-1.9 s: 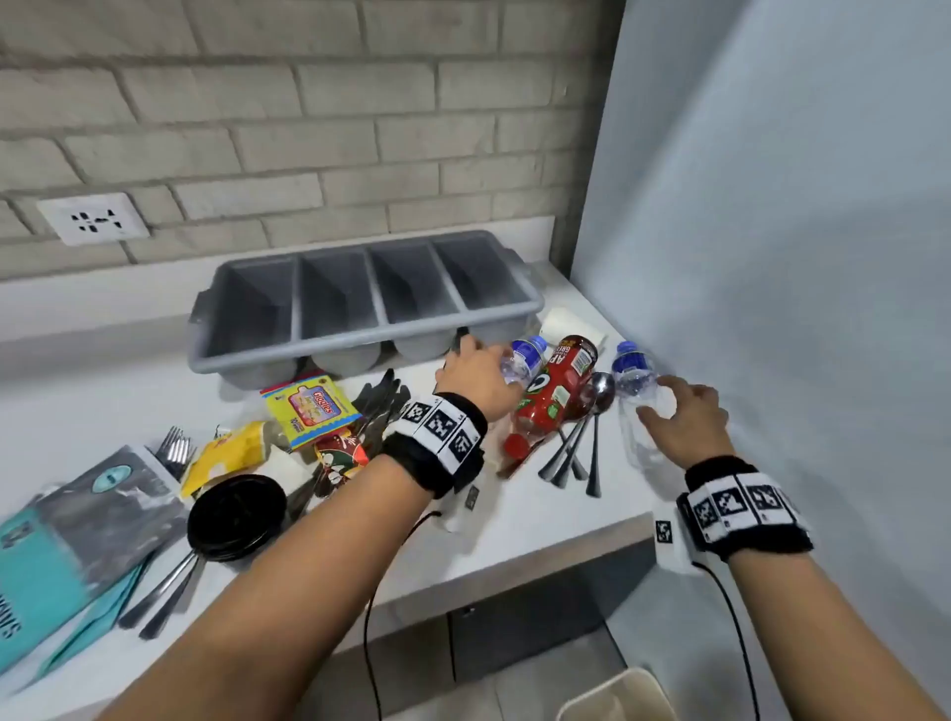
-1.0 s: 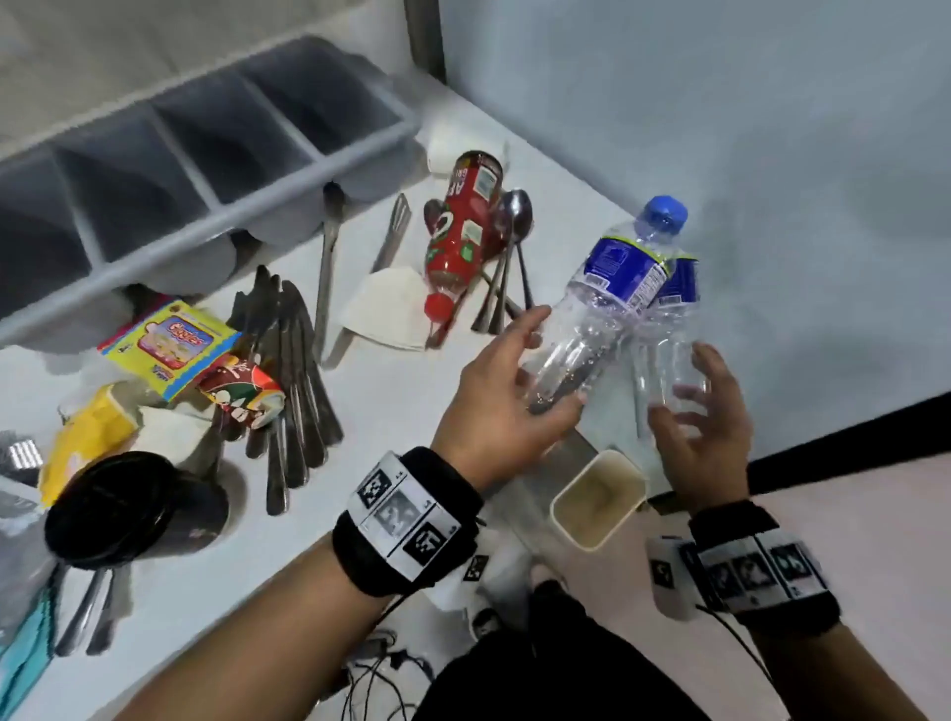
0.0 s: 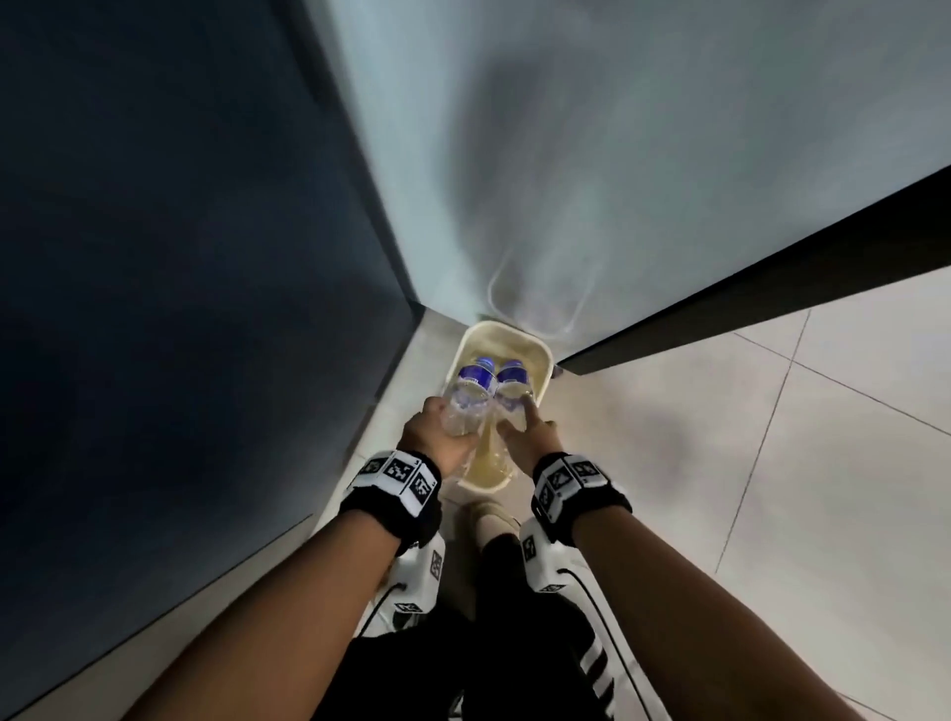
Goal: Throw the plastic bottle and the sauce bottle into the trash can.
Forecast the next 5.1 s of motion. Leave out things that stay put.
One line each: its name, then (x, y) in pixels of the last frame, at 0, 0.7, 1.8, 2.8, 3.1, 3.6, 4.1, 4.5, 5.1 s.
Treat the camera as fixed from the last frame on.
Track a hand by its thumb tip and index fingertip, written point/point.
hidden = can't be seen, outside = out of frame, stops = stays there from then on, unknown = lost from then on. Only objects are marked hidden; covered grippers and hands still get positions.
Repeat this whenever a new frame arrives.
clear water bottle with blue label: (468, 397) (484, 378) (484, 378) (484, 378) (484, 378) (484, 378) (484, 378) hidden hidden
clear water bottle with blue label: (511, 395) (490, 390) (490, 390) (490, 390) hidden hidden hidden hidden hidden
red sauce bottle: hidden hidden hidden hidden (602, 248) (500, 409) (494, 426) stops
flattened white paper cup: hidden hidden hidden hidden (369, 346) (453, 410) (466, 383) (488, 370) (488, 370)
left hand: (478, 437)/(447, 407) (475, 407)/(476, 390) unknown
right hand: (503, 421)/(522, 393) (530, 404)/(518, 393) unknown

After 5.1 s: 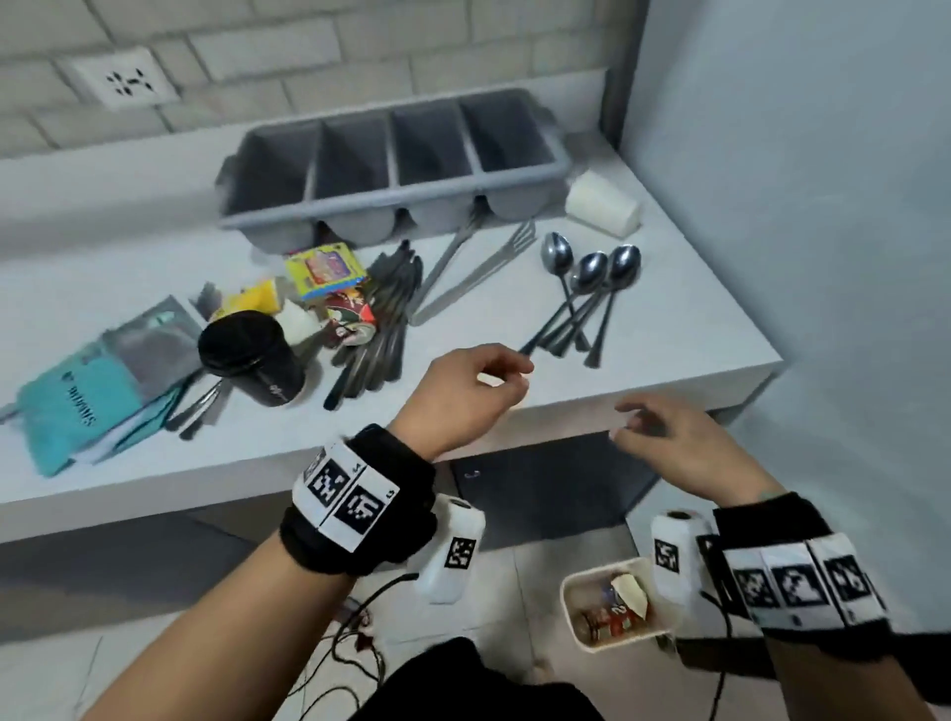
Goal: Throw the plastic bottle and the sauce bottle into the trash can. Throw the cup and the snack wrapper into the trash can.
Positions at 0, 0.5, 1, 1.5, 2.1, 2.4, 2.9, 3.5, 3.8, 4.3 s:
black cup with lid: (253, 357) (272, 355) (290, 349) (296, 337) (613, 496) (621, 573) (602, 606) (627, 588) stops
red snack wrapper: (349, 317) (349, 317) (348, 309) (353, 298) (693, 493) (697, 582) (631, 609) (624, 623) stops
left hand: (524, 378)/(537, 371) (246, 329)/(233, 301) (272, 348)/(251, 300) (278, 335)/(253, 280) (629, 522)/(624, 444) (639, 581)/(639, 525) (615, 610)/(625, 580) (645, 577)/(645, 564) (651, 516)/(649, 506) (346, 348)/(349, 340)
right hand: (612, 431)/(609, 409) (364, 338)/(369, 323) (342, 360)/(340, 326) (359, 319)/(351, 301) (701, 525)/(700, 504) (707, 597)/(714, 583) (642, 610)/(644, 600) (671, 606)/(667, 595) (689, 560)/(670, 538) (484, 339)/(476, 324)

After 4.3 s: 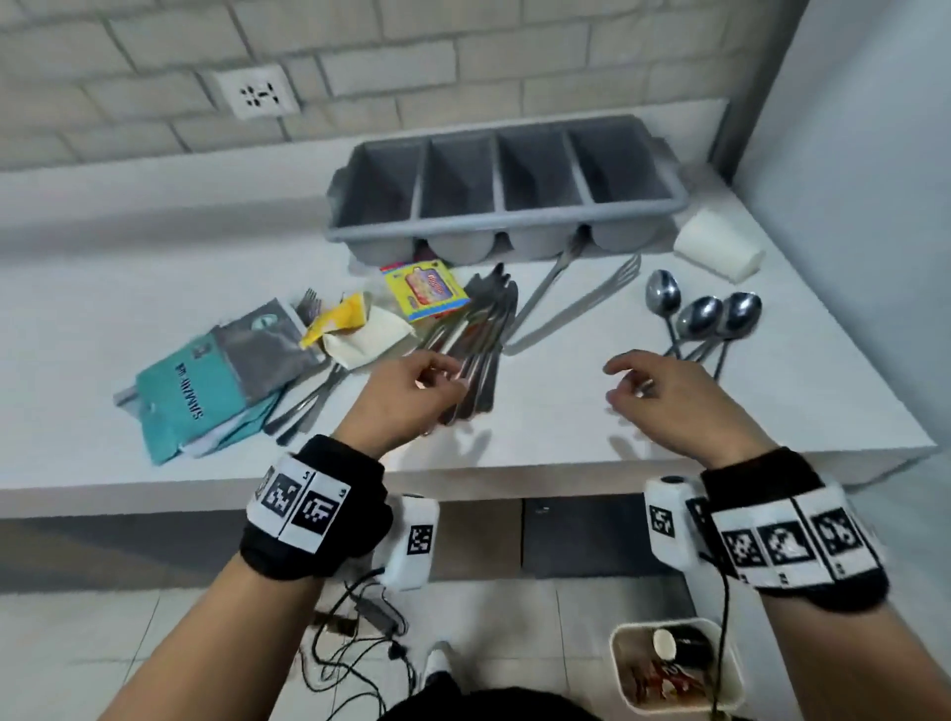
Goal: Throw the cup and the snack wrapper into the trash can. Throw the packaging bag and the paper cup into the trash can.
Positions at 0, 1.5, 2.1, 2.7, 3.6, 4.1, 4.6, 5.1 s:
yellow Giggles packet: (425, 288) (434, 297) (762, 421) (750, 695) (687, 685) stops
flattened paper cup with yellow wrapper: (357, 330) (351, 261) (634, 411) (697, 616) (665, 654) (650, 648) stops
teal and silver packaging bags: (220, 378) (220, 378) (220, 378) (220, 378) (220, 378) (220, 378) (220, 378) (259, 364)
clear plastic bag: hidden hidden (411, 295) (411, 295) (411, 295) (411, 295) (411, 295) (361, 281)
left hand: (451, 379)/(453, 369) (324, 284)/(316, 251) (627, 433)/(623, 388) (715, 629)/(701, 598) (678, 652)/(677, 646) (758, 602)/(762, 603) (508, 393)/(515, 385) (245, 390)/(229, 349)
right hand: (598, 386)/(586, 367) (451, 298)/(456, 300) (778, 479)/(769, 457) outside (707, 708)/(709, 703) (792, 636)/(781, 619) (593, 418)/(585, 392) (379, 315)/(379, 303)

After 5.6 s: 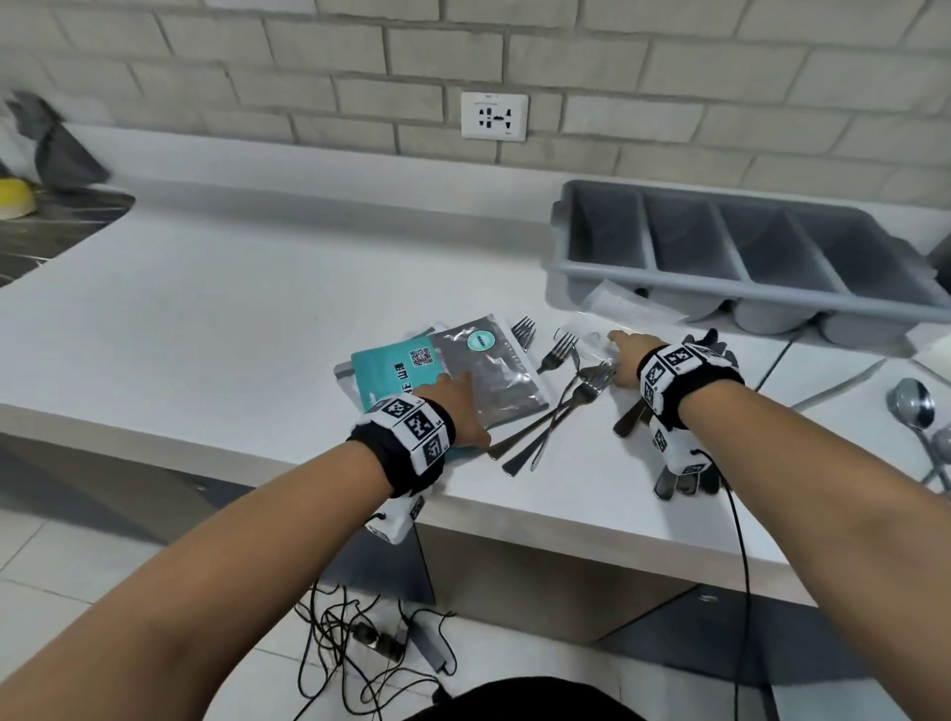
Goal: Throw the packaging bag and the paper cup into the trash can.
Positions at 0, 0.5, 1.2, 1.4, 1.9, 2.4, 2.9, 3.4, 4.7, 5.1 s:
teal and silver packaging bags: (443, 375) (443, 351) (767, 282) outside outside outside outside outside outside outside
clear plastic bag: (617, 321) (613, 321) (919, 383) outside outside outside outside outside hidden hidden
left hand: (487, 444)/(467, 393) (436, 368)/(456, 357) (757, 340)/(804, 318) outside outside outside outside outside unknown
right hand: (617, 373)/(613, 342) (651, 332)/(638, 323) outside outside outside outside outside outside unknown

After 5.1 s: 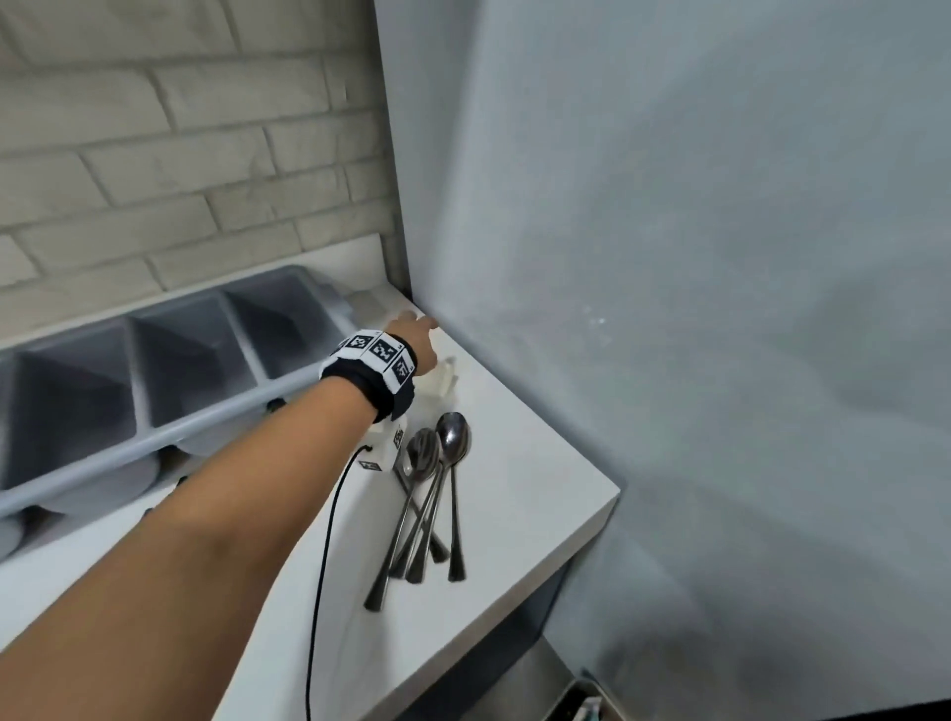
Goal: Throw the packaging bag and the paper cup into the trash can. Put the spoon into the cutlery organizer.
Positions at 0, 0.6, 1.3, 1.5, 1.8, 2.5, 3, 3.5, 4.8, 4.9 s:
metal tongs: (268, 487) (268, 487) (268, 487) (268, 487) (268, 487) (268, 487) (268, 487) (268, 487) (293, 475) (294, 475)
bunch of metal spoons: (426, 495) (426, 495) (426, 495) (426, 495) (426, 495) (426, 495) (426, 495) (426, 495) (408, 454) (407, 450)

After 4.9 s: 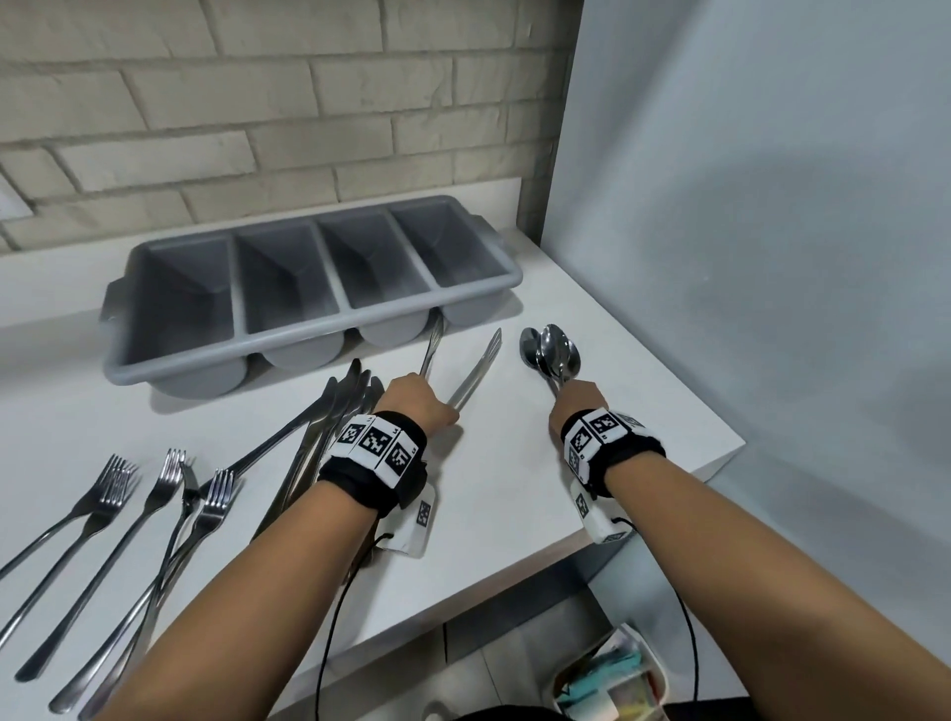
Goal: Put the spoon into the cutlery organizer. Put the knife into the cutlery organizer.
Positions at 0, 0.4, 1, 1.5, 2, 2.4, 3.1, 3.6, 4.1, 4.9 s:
metal tongs: (450, 373) (450, 375) (424, 335) (205, 274) (188, 288) (192, 290) (198, 306) stops
bunch of metal spoons: (554, 369) (549, 376) (545, 353) (360, 259) (270, 265) (290, 288) stops
small bunch of table knives: (309, 431) (309, 431) (309, 431) (309, 431) (309, 431) (309, 431) (309, 431) (318, 411) (343, 409) (354, 414)
bunch of table knives: (352, 409) (352, 409) (352, 409) (352, 409) (352, 409) (352, 409) (352, 409) (367, 466) (418, 435) (407, 414)
left hand: (448, 416)/(422, 406) (452, 408)/(419, 402) (424, 378)/(389, 343) (191, 305)/(171, 274) (182, 304)/(172, 279) (206, 319)/(185, 301) (293, 434)/(275, 407) (301, 471)/(292, 447) (357, 465)/(311, 445) (350, 463)/(318, 455)
right hand: (567, 410)/(567, 410) (574, 412)/(572, 403) (586, 388)/(583, 388) (381, 291)/(380, 302) (283, 291)/(275, 297) (291, 302)/(311, 304) (327, 410)/(359, 418) (340, 497)/(377, 460) (383, 481)/(425, 455) (429, 464)/(433, 457)

